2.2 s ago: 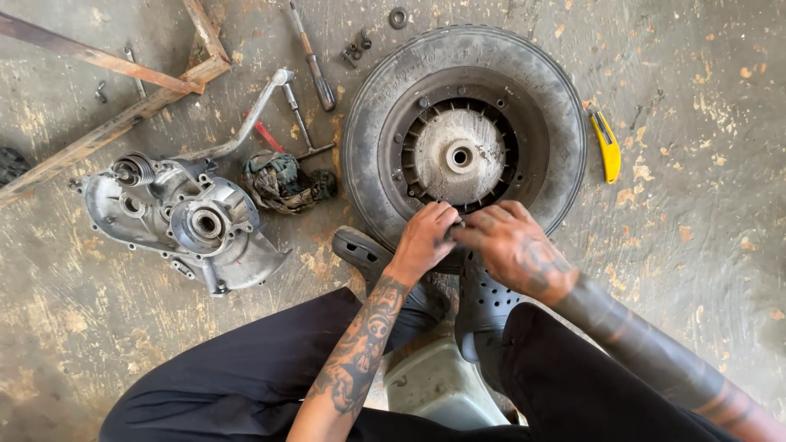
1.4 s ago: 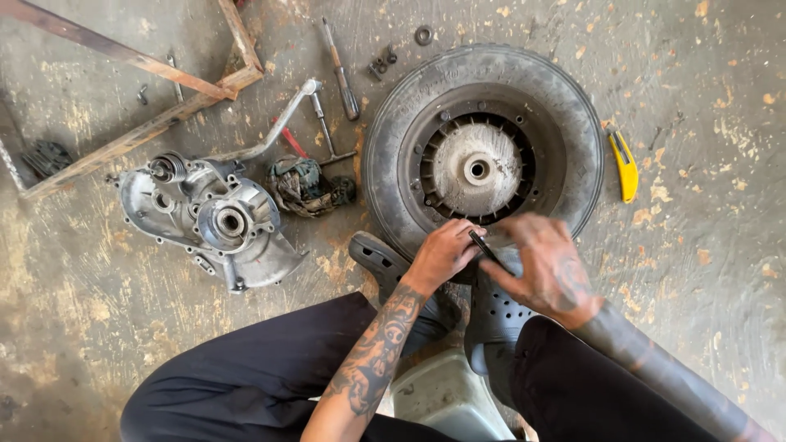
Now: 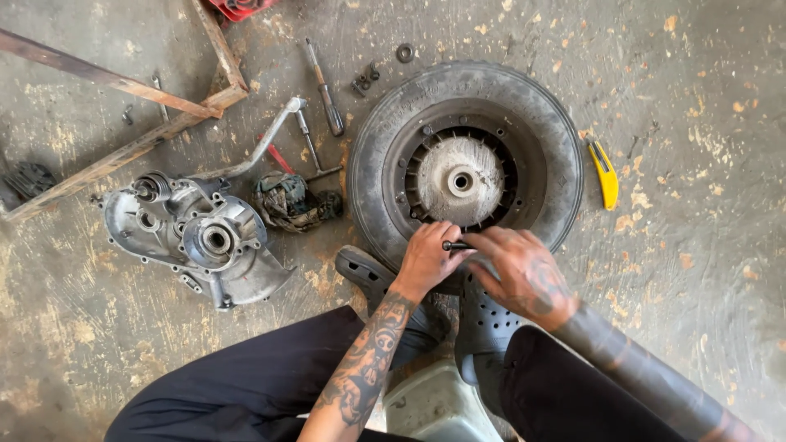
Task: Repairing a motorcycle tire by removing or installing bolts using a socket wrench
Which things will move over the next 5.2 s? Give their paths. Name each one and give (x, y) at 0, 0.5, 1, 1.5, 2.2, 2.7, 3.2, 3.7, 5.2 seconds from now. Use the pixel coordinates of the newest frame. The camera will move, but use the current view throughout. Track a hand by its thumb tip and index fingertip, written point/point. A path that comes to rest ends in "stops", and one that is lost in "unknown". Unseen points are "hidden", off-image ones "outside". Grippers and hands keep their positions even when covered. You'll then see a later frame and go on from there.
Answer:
left hand: (470, 254)/(458, 238) (460, 258)/(457, 237) (462, 252)/(457, 235) (464, 261)/(477, 237) (457, 259)/(462, 241) (459, 264)/(456, 245) (462, 255)/(460, 249) (461, 264)/(460, 245) (452, 256)/(461, 242)
right hand: (472, 269)/(470, 241) (477, 261)/(453, 252) (471, 262)/(466, 254) (492, 260)/(461, 251) (461, 266)/(463, 259) (460, 267)/(472, 241) (478, 270)/(467, 267) (461, 265)/(482, 248) (491, 265)/(475, 266)

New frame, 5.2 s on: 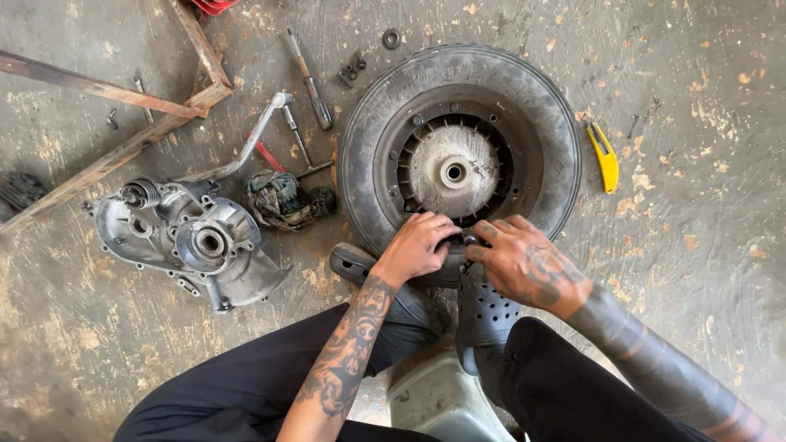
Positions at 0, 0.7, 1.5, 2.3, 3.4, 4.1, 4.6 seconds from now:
black T-handle socket wrench: (469, 241) (528, 208) (557, 200) (596, 194) (486, 130) (426, 107) hidden
left hand: (449, 247)/(458, 232) (450, 234)/(455, 229) (442, 239)/(456, 233) (450, 232)/(461, 228) (375, 133)/(355, 110) (387, 154)/(362, 126) (387, 161)/(365, 135)
right hand: (488, 255)/(472, 256) (555, 215)/(545, 204) (583, 206)/(574, 195) (621, 200)/(617, 192) (501, 139)/(505, 117) (426, 127)/(434, 108) (439, 133)/(446, 135)

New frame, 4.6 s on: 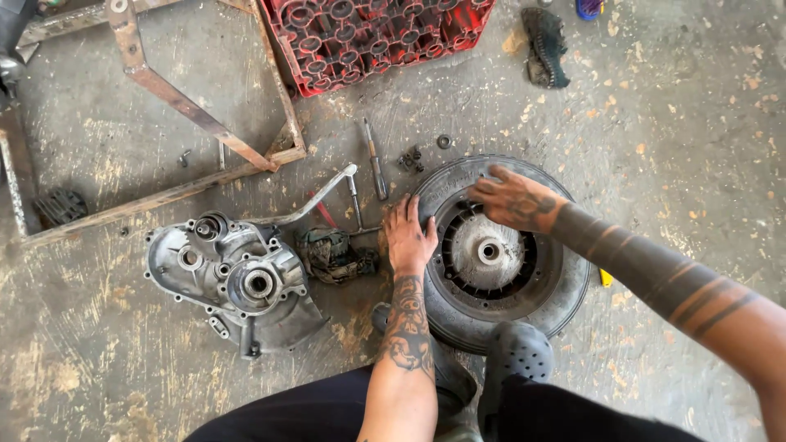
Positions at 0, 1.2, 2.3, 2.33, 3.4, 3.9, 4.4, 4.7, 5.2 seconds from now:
black T-handle socket wrench: hidden (495, 200) hidden hidden (486, 203) (487, 206) (483, 195) (480, 188) (476, 203)
left hand: (433, 221)/(417, 198) (432, 221)/(418, 194) (433, 222)/(418, 196) (434, 222)/(418, 196) (433, 221)/(416, 197) (434, 221)/(418, 195) (431, 222)/(417, 196) (433, 221)/(417, 195) (459, 226)/(461, 199)
right hand: (492, 204)/(495, 206) (497, 205)/(483, 209) (500, 205)/(477, 201) (498, 204)/(477, 202) (475, 219)/(480, 189) (482, 203)/(478, 209) (486, 208)/(467, 204) (483, 214)/(475, 198) (486, 222)/(467, 214)

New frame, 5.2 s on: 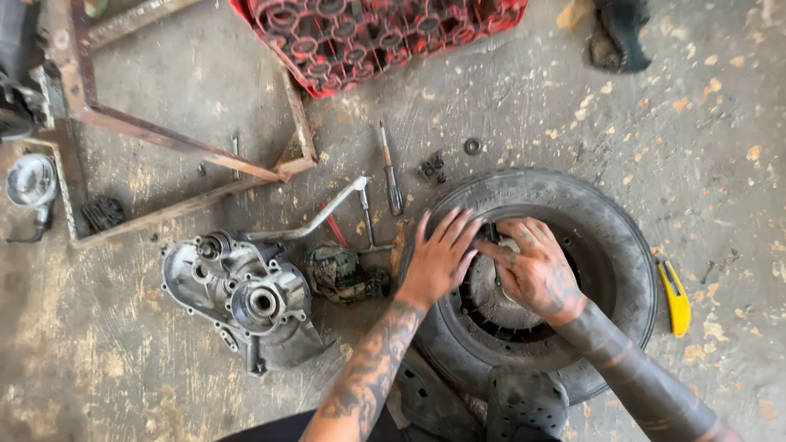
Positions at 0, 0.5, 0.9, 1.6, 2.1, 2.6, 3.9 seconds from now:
black T-handle socket wrench: (490, 233) (489, 251) (486, 248) (481, 245) (485, 246) (489, 247) (586, 229)
left hand: (475, 251)/(480, 219) (482, 245)/(483, 235) stops
right hand: (499, 258)/(478, 246) (502, 254)/(503, 221) (483, 263)/(464, 255) (482, 267)/(488, 236) (486, 262)/(468, 257) (484, 257)/(482, 254) (603, 225)/(585, 224)

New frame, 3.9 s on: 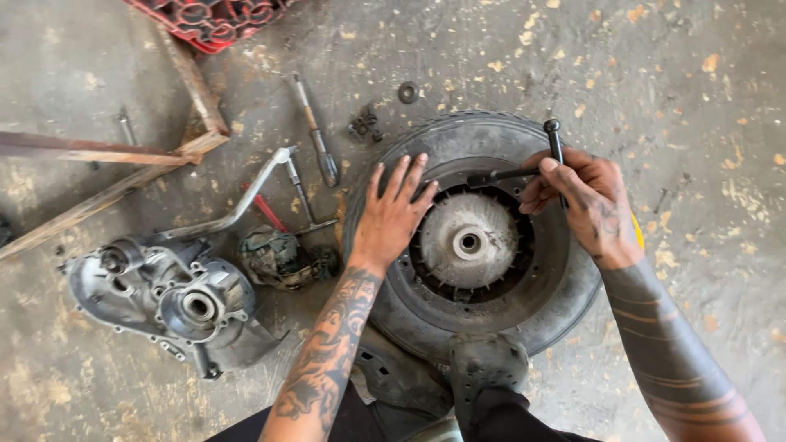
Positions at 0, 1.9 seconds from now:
black T-handle socket wrench: (531, 169) (717, 214)
left hand: (429, 205)/(433, 186) (360, 175)/(357, 154)
right hand: (548, 162)/(529, 163) (731, 254)/(717, 236)

